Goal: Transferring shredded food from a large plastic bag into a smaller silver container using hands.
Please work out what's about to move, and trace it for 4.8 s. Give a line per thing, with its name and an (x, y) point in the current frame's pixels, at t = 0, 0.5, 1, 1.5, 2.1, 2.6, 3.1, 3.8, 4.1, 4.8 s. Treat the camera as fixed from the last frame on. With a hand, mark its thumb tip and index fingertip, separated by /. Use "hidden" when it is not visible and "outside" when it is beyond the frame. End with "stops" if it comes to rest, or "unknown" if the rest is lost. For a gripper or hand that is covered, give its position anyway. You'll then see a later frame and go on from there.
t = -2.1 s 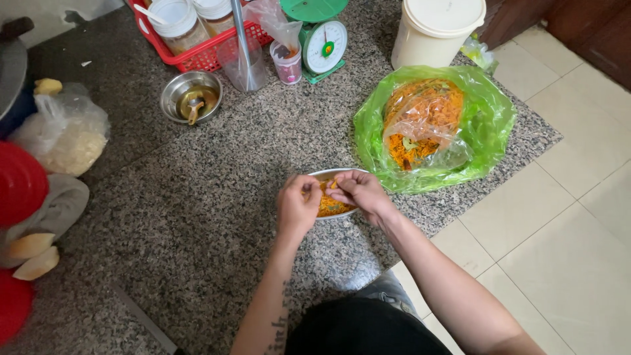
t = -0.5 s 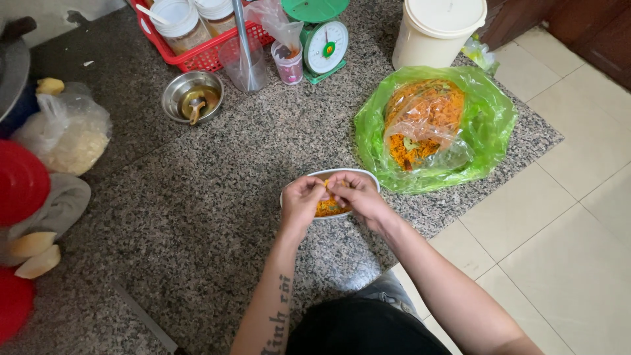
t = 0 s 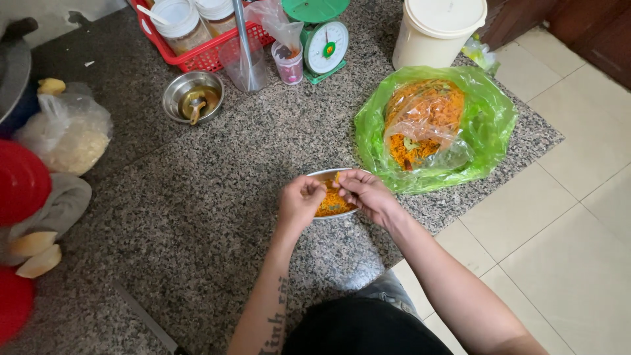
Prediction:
handful of orange shredded food: (337, 180) (328, 187) stops
right hand: (341, 179)/(339, 177) (331, 193)/(328, 192) (335, 192)/(331, 190) (336, 188)/(333, 184) (337, 187)/(332, 187) (332, 186)/(327, 187) (335, 182)/(333, 184) (335, 184)/(332, 182) stops

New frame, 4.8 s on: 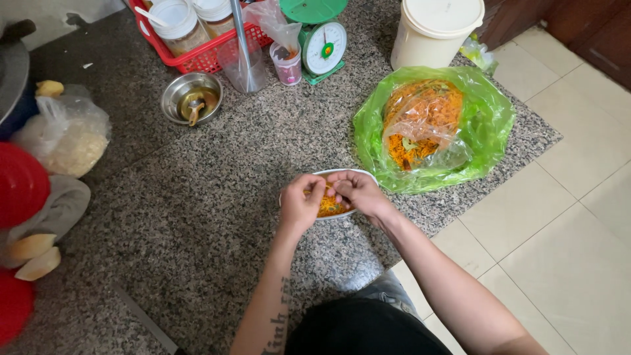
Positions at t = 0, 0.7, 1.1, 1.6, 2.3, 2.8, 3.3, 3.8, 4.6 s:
handful of orange shredded food: (328, 184) (340, 194) (329, 185) (332, 191) (333, 187) (335, 191) (329, 182) stops
left hand: (323, 184)/(324, 181) (336, 193)/(334, 185) (325, 187)/(325, 187) stops
right hand: (336, 184)/(331, 178) (341, 181)/(333, 172) (339, 182)/(332, 179) (337, 182)/(334, 191) (344, 173)/(337, 180) (340, 177)/(331, 178) (331, 185)/(330, 185) (330, 193)/(330, 192) (335, 190)/(331, 188)

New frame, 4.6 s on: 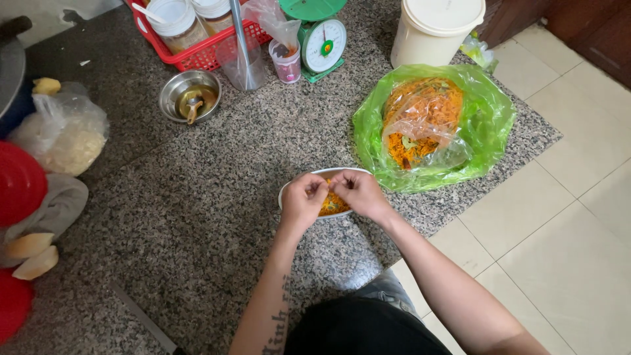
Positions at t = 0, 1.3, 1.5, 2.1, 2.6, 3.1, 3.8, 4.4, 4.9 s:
right hand: (335, 190)/(331, 188) (335, 189)/(330, 188) (335, 191)/(329, 190) (341, 185)/(337, 184) (340, 182)/(338, 182) (348, 165)/(332, 168) (338, 178)/(337, 175) (339, 175)/(331, 177) (338, 180)/(330, 179)

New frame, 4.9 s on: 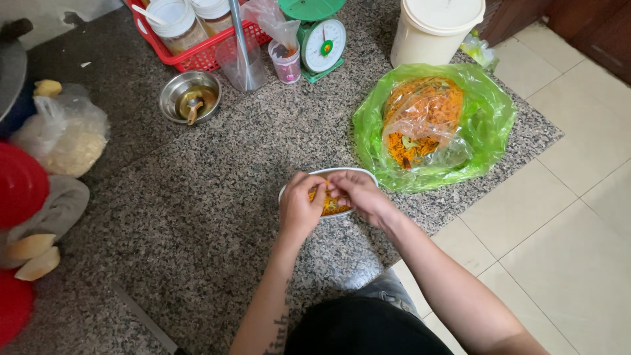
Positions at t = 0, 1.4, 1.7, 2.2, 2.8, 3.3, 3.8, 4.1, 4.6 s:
handful of orange shredded food: (329, 183) (336, 186) (332, 185) (331, 187) (330, 186) (328, 186) (334, 187) (346, 185) (348, 181)
left hand: (322, 187)/(323, 186) (334, 192)/(332, 186) (326, 189)/(327, 188) (330, 191)/(329, 186) (326, 190)/(325, 187) (321, 187)/(323, 186) (315, 187)/(319, 187) (319, 192)/(318, 193) (314, 169)/(316, 168)
right hand: (338, 180)/(329, 179) (341, 182)/(330, 175) (334, 187)/(328, 180) (334, 185)/(333, 182) (332, 182)/(331, 184) (330, 184)/(328, 181) (336, 188)/(326, 180) (350, 181)/(341, 178) (352, 177)/(345, 174)

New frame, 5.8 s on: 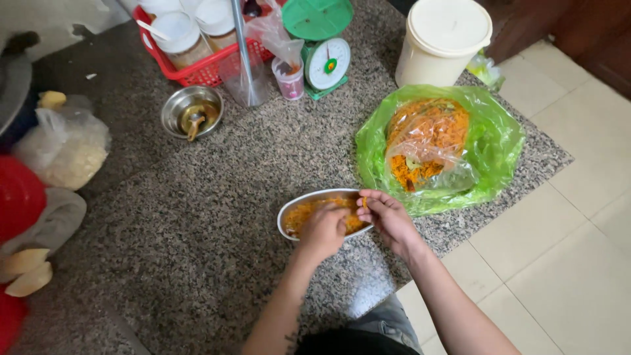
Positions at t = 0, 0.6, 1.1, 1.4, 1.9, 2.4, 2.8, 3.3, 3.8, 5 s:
handful of orange shredded food: (364, 203) (357, 201) (354, 202) (351, 201) (354, 195) (359, 194) (353, 200) stops
left hand: (341, 221)/(342, 222) (337, 213)/(337, 207) (345, 205)/(346, 204) (346, 202)/(347, 199) (349, 197)/(349, 195) (345, 200)/(345, 201) (352, 203)/(351, 201) (350, 204)/(349, 204) (351, 205)/(350, 204) (349, 207)/(347, 208)
right hand: (368, 200)/(361, 191) (358, 205)/(354, 190) (358, 204)/(353, 194) (360, 199)/(350, 199) (354, 201)/(353, 199) (361, 192)/(357, 195) (353, 204)/(352, 202) (360, 203)/(355, 200) (355, 203)/(350, 201) (355, 209)/(359, 207)

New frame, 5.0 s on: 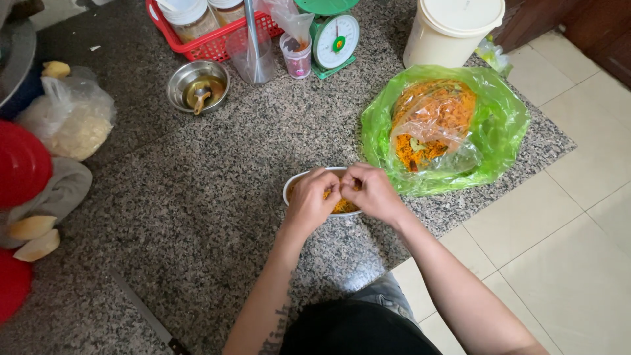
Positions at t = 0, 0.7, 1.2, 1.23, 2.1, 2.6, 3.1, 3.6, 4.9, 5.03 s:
right hand: (342, 191)/(347, 189) (346, 188)/(348, 185) (343, 188)/(338, 169) (342, 188)/(337, 170) (344, 185)/(338, 183) (351, 173)/(348, 171) (344, 178)/(343, 176) (342, 179)/(339, 180) (344, 183)/(341, 186) (344, 185)/(339, 188)

